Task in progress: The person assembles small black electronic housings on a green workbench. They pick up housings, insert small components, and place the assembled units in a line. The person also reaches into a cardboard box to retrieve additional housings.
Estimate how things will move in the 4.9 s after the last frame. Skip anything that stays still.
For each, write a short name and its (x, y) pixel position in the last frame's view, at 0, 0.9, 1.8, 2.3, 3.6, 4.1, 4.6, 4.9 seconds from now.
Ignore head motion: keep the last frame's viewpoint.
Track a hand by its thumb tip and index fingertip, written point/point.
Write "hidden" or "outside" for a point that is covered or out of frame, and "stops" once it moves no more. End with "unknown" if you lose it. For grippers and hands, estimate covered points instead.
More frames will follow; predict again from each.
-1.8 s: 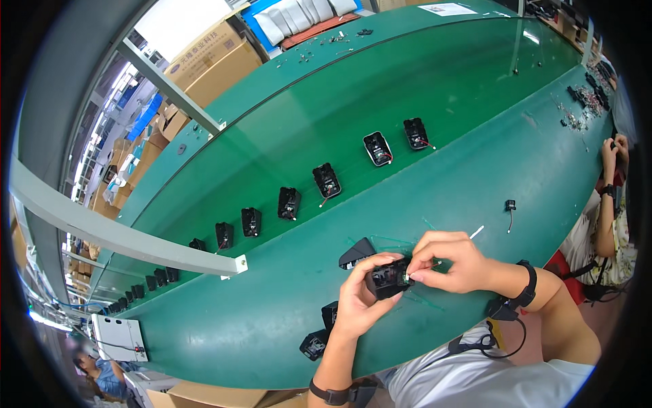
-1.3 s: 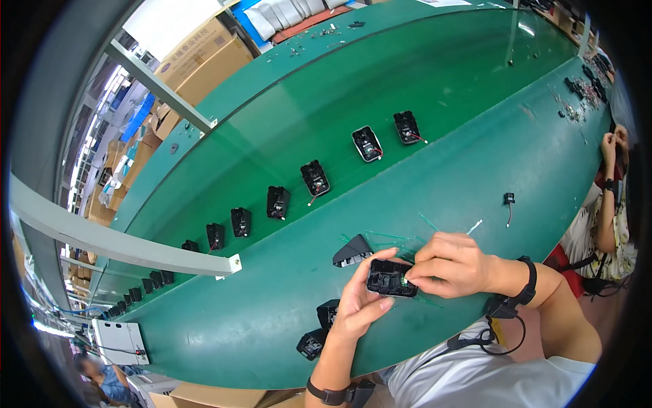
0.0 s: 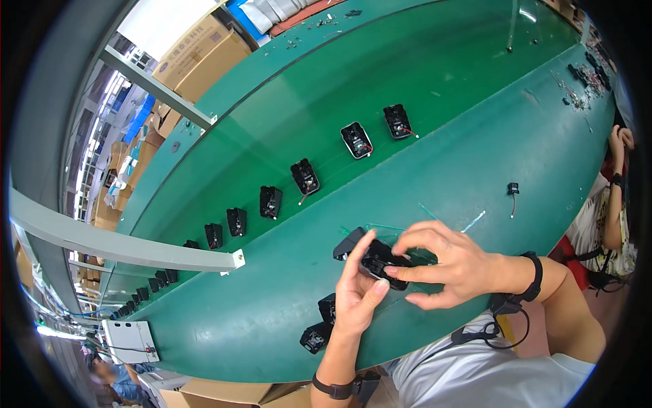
black plastic housing: (385, 263) (411, 140) (431, 107) stops
black plastic housing: hidden (389, 276) (398, 272) (391, 267) (382, 280) (384, 278) (401, 289) (398, 277)
small wired component: (512, 189) hidden (515, 194) (430, 227) (404, 286) hidden hidden hidden
left hand: (389, 282)/(373, 234) (385, 268)/(375, 245) (407, 278)/(393, 248) (378, 271)/(381, 230) (332, 284)/(395, 258) (336, 275)/(381, 240) (346, 282)/(400, 249) (347, 269)/(396, 244)
right hand: (412, 286)/(395, 275) (424, 178)/(420, 156) (524, 198)/(512, 191) (430, 250)/(438, 230) (413, 287)/(411, 280) (413, 299)/(403, 291) (421, 315)/(408, 293) (422, 306)/(408, 287)

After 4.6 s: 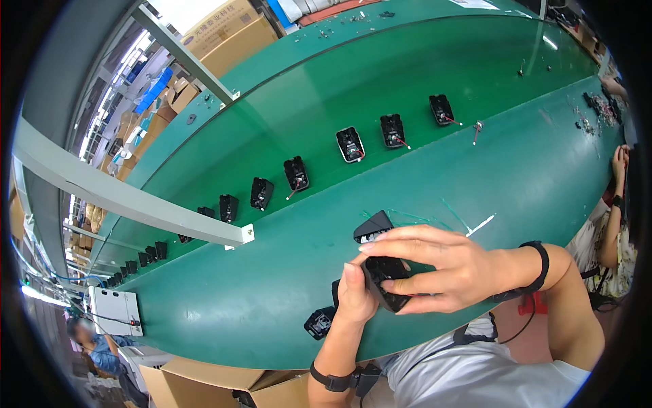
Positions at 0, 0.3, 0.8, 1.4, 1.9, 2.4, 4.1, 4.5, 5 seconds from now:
black plastic housing: (387, 280) (387, 268) (463, 84) (453, 101) stops
black plastic housing: (373, 226) (373, 226) (373, 226) (398, 247) (390, 252) (379, 260) (392, 251) (494, 95) (462, 107)
small wired component: (478, 126) (478, 126) (478, 126) (481, 125) (425, 196) (381, 281) hidden hidden hidden
left hand: (335, 266)/(391, 244) (338, 255)/(389, 239) (393, 255)/(370, 221) (404, 247)/(385, 229) (374, 247)/(378, 224) (353, 245)/(373, 242) (362, 238)/(370, 218) (395, 272)/(365, 240) (387, 263)/(361, 243)
right hand: (404, 309)/(393, 285) (406, 301)/(394, 280) (464, 102)/(462, 92) (480, 134)/(473, 126) (434, 192)/(429, 186) (394, 279)/(387, 277) (419, 277)/(403, 262) (503, 115)/(499, 102) (506, 94)/(501, 72)

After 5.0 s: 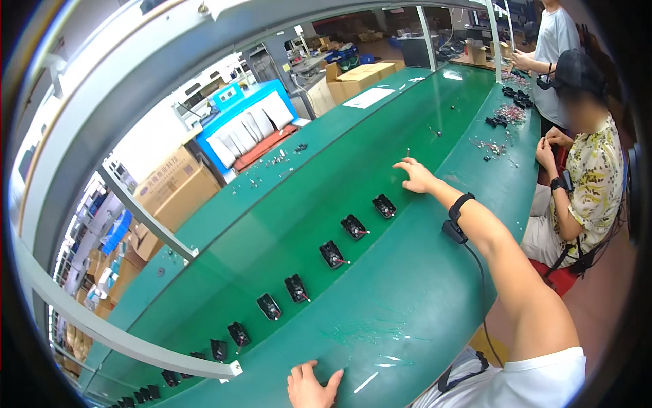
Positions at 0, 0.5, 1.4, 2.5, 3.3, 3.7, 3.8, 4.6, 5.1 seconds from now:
black plastic housing: hidden (336, 392) (357, 345) (357, 348) (339, 354) (333, 354) (335, 354) (343, 358) (346, 358)
small wired component: (399, 177) (398, 184) (369, 320) hidden hidden (351, 355) (351, 354) hidden hidden
left hand: (338, 371)/(313, 364) (347, 402)/(315, 388) (381, 341)/(351, 329) (384, 338)/(349, 314) (378, 348)/(335, 325) (371, 356)/(329, 331) (370, 356)/(330, 331) (378, 357)/(332, 332) (373, 348)/(349, 332)
right hand: (403, 185)/(394, 168) (397, 182)/(393, 175) (373, 321)/(354, 312) (382, 323)/(381, 317) (371, 343)/(367, 338) (365, 350)/(362, 348) (365, 350)/(362, 347) (381, 365)/(369, 360) (372, 352)/(375, 356)

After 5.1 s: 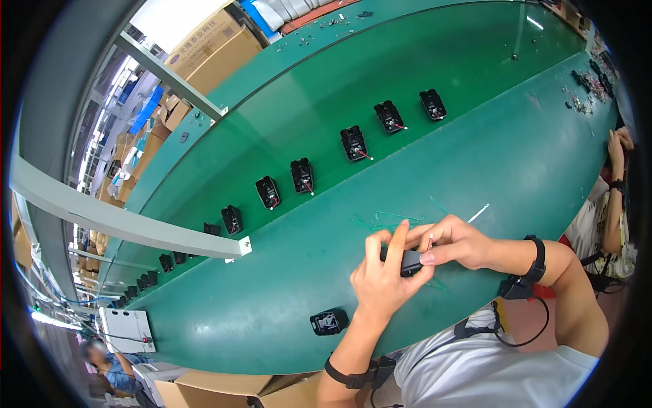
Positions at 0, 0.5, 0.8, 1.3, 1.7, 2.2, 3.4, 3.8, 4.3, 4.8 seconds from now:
black plastic housing: (403, 262) (413, 248) (409, 249) (411, 246) (446, 84) (434, 98) stops
black plastic housing: (329, 321) (329, 321) (329, 321) (329, 321) (329, 321) hidden hidden (327, 280) (372, 242) (356, 243)
small wired component: (514, 57) (514, 57) (514, 57) (514, 57) (514, 57) (514, 57) (488, 93) (496, 117) (401, 185) (409, 212)
left hand: (423, 254)/(405, 223) (423, 253)/(416, 218) (417, 257)/(417, 218) (423, 257)/(397, 213) (342, 326)/(316, 291) (327, 314)/(299, 304) (316, 311)/(290, 303) (335, 293)/(302, 274) (387, 250)/(357, 228) (367, 245)/(351, 213)
right hand: (425, 261)/(425, 266) (431, 232)/(428, 249) (429, 236)/(419, 249) (432, 257)/(423, 246) (453, 103)/(451, 93) (523, 99)/(528, 84) (484, 104)/(482, 95) (490, 124)/(488, 116) (402, 187)/(398, 181) (410, 210)/(407, 200)

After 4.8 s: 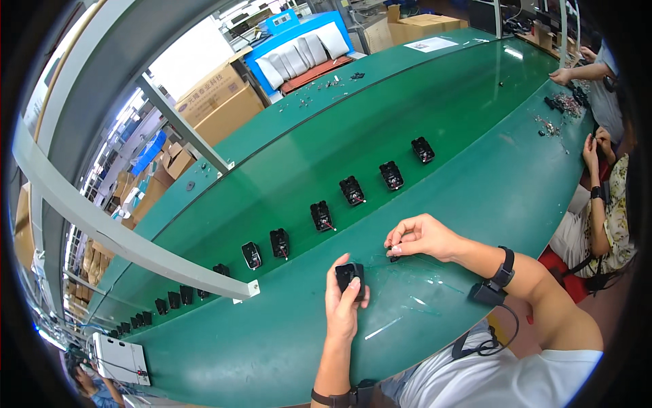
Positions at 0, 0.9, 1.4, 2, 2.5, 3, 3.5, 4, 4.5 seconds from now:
black plastic housing: (350, 280) (381, 280) (384, 277) (388, 283) (388, 290) (391, 285) (435, 142) stops
small wired component: (392, 252) (399, 279) (394, 272) hidden hidden hidden hidden hidden hidden
small wired component: (398, 253) (398, 253) (398, 253) (398, 253) (398, 253) (398, 253) (398, 253) (398, 253) (410, 264)
left hand: (360, 282)/(346, 258) (393, 305)/(358, 269) (396, 303)/(364, 265) (397, 307)/(372, 270) (405, 302)/(371, 272) (404, 293)/(378, 266) (388, 281)/(381, 268) (391, 281)/(388, 273) (392, 285)/(388, 274)
right hand: (394, 251)/(392, 244) (389, 285)/(388, 281) (396, 279)/(395, 276) (406, 302)/(399, 296) (405, 292)/(399, 298) (408, 276)/(396, 285) (440, 155)/(437, 147) (415, 249)/(396, 242) (414, 265)/(401, 262)

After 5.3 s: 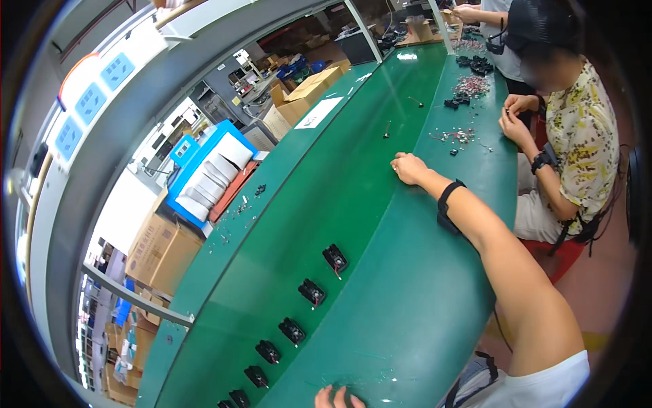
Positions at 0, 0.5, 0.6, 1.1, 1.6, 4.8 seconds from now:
small wired component: (386, 136) (386, 130) (404, 106) (410, 112) (315, 273) hidden
left hand: (350, 396)/(340, 388) (354, 406)/(338, 392) outside/(340, 394) outside/(340, 398) (353, 401)/(335, 388) outside
right hand: (395, 168)/(392, 167) (385, 134)/(385, 130) (404, 113)/(404, 107) (412, 111)/(416, 113) (326, 280)/(323, 289) unknown

